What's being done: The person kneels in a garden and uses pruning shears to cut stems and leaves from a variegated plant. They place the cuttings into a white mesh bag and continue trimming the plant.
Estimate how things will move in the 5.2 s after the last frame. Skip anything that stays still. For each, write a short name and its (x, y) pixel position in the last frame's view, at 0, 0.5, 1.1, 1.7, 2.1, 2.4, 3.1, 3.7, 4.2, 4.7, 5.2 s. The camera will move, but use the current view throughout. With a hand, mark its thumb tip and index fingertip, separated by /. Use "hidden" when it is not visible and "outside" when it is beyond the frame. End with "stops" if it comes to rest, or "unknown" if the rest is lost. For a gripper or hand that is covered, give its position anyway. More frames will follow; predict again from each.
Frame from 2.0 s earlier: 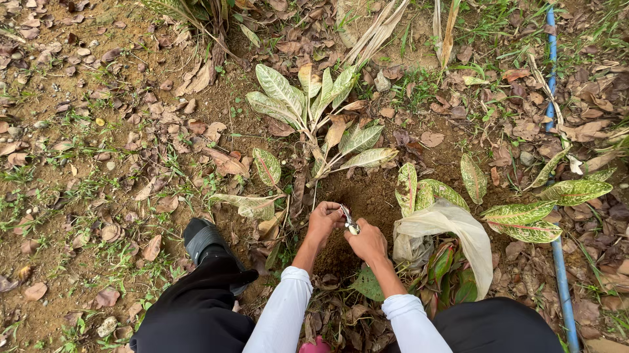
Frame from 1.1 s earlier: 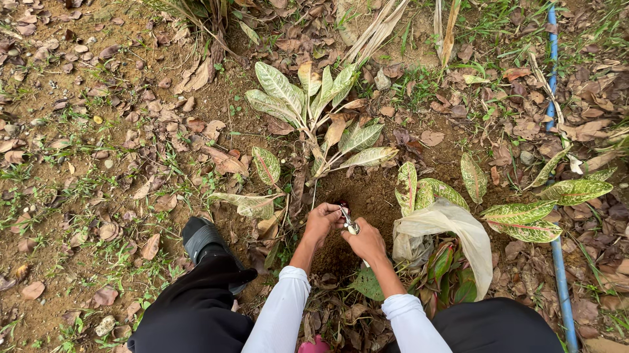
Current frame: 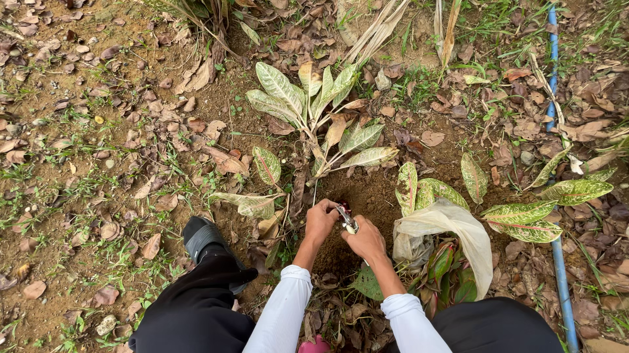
white-handled pruning shears: (350, 225) (352, 224) (350, 225) (353, 227) (351, 226) (353, 227) (412, 231) (456, 220) (522, 245) (466, 213) (463, 215)
white mesh bag: (448, 229) (448, 229) (448, 229) (448, 229) (448, 229) (448, 229) (448, 229) (440, 210) (444, 217) (443, 208) (440, 211)
left hand: (337, 211)/(337, 208) (343, 209)/(342, 207) (339, 211)/(342, 207) (336, 208)/(337, 202) (340, 214)/(336, 204) (341, 211)/(339, 206) (399, 229)/(402, 231) (421, 215)/(429, 191) (435, 231)/(443, 217) (438, 223)/(441, 205) (441, 252)/(440, 232)
right hand: (343, 235)/(353, 227) (348, 230)/(354, 232) (346, 234)/(353, 230) (345, 232)/(354, 230) (345, 233)/(352, 232) (346, 231)/(352, 238) (404, 239)/(406, 236) (450, 231)/(462, 202) (485, 239)/(488, 234) (472, 230)/(477, 213) (468, 231)/(475, 213)

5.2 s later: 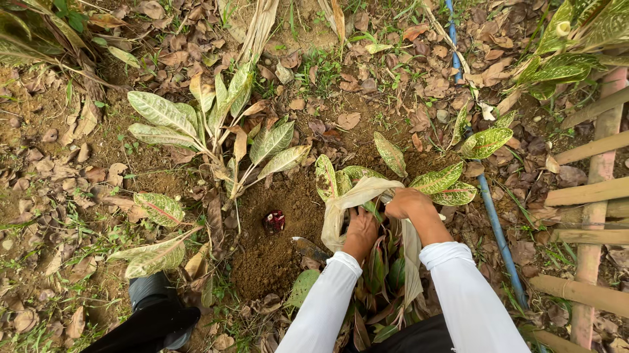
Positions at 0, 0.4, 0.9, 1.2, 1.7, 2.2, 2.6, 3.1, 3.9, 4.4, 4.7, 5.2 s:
white-handled pruning shears: (387, 198) (388, 200) (386, 202) (366, 215) (331, 236) (297, 257) (285, 254) (291, 249) (299, 235) (324, 204) (321, 204) (275, 232)
white mesh bag: (376, 193) (376, 192) (376, 196) (375, 195) (364, 210) (365, 217) stops
bunch of dark red bulbs: hidden hidden hidden (348, 233) (270, 308) (210, 316) (197, 319) (180, 312) (176, 313) (176, 313) (176, 313) (207, 270)
small green leaf with stem: hidden hidden hidden (367, 238) (323, 252) (285, 265) (282, 268) (282, 268) (284, 250) hidden hidden hidden
left hand: (382, 236)/(378, 216) (387, 237)/(378, 212) (373, 226)/(382, 216) (367, 247)/(365, 224) (310, 253)/(307, 243) (237, 258)/(237, 255) (237, 262)/(224, 262) (228, 259)/(214, 252) (260, 240)/(259, 231) (348, 248)/(345, 243) (334, 244)/(339, 236) (249, 252)/(243, 247)
right hand: (393, 214)/(399, 192) (393, 214)/(398, 190) (395, 212)/(399, 197) (391, 221)/(402, 210) (368, 234)/(380, 217) (308, 270)/(310, 251) (285, 266)/(292, 244) (289, 263)/(298, 251) (287, 245)/(296, 225) (312, 216)/(330, 189) (305, 206)/(326, 196) (264, 236)/(264, 229)

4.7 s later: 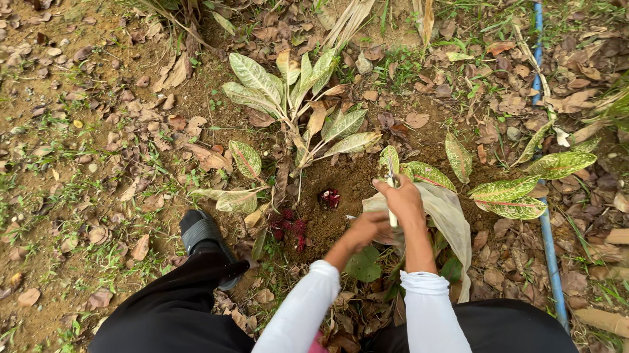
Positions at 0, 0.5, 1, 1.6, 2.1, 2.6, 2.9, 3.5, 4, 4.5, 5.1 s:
white-handled pruning shears: (391, 184) (341, 203) (344, 197) (338, 196) (339, 204) (341, 204) (342, 205) (340, 210) (342, 209) (343, 210) (344, 204)
bunch of dark red bulbs: (289, 227) (273, 224) (298, 241) stops
small red bulb: hidden hidden (317, 206) (321, 174) (323, 182) (329, 188) stops
left hand: (391, 227)/(397, 221) (302, 221)/(298, 215) (318, 205)/(317, 200) (322, 174)/(322, 172) (324, 181)/(322, 176) (332, 186)/(327, 183) (327, 190)/(325, 186) (331, 190)/(328, 184) (332, 189)/(328, 185) (324, 186)/(323, 183) (329, 193)/(326, 183)
right hand: (377, 183)/(395, 179) (333, 203)/(330, 199) (335, 210)/(341, 208) (328, 209)/(333, 201) (333, 219)/(340, 205) (334, 212)/(340, 211) (334, 214)/(340, 217) (332, 221)/(344, 205) (336, 218)/(343, 212) (337, 222)/(346, 216) (337, 213)/(343, 216)

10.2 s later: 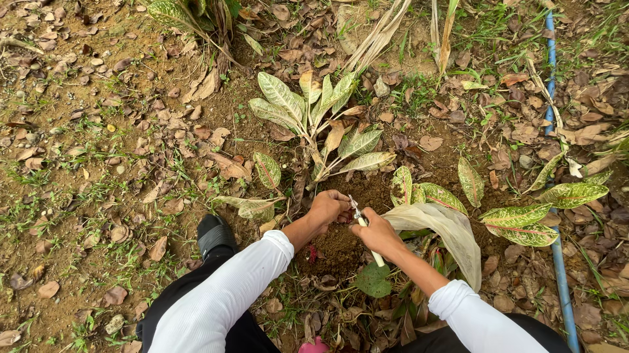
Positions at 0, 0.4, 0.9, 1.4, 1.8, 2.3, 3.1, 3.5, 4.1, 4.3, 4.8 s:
white-handled pruning shears: (360, 220) (364, 217) (360, 220) (362, 219) (357, 219) (359, 219) (368, 222) (375, 218) (373, 222) (369, 225) (347, 229)
left hand: (348, 204)/(349, 202) (348, 202)/(347, 200) (347, 201)/(346, 200) (350, 201)/(347, 200) (345, 194)/(342, 193) (346, 198)/(342, 191) (333, 199)/(335, 190) (333, 202)/(337, 191) (316, 263)/(321, 240) (318, 257)/(320, 239) (332, 211)/(332, 210)
right hand: (354, 229)/(360, 223) (356, 225)/(360, 226) (351, 228)/(356, 225) (353, 222)/(361, 227) (346, 226)/(355, 226) (350, 225)/(355, 226) (362, 234)/(375, 219) (379, 234)/(383, 209) (367, 229)/(374, 225) (359, 220)/(358, 223) (338, 239)/(345, 223)

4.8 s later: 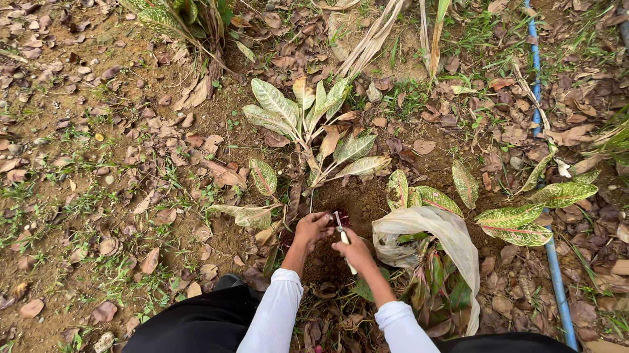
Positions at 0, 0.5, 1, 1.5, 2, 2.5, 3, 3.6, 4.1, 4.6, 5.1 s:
left hand: (326, 217)/(327, 215) (332, 217)/(332, 213) (333, 217)/(336, 214) (330, 208)/(331, 208) (339, 213)/(341, 214) (336, 217)/(334, 212) (342, 223)/(341, 215) (336, 218)/(340, 217) (339, 218)/(340, 211) stops
right hand: (334, 245)/(340, 229) (339, 247)/(350, 230) (345, 245)/(348, 241) (344, 248)/(352, 229) (343, 242)/(350, 233) (342, 243)/(347, 229) (346, 244)/(349, 238) (343, 246)/(349, 233) (345, 241)/(348, 239) (344, 242)/(350, 229) (345, 239)/(347, 236)

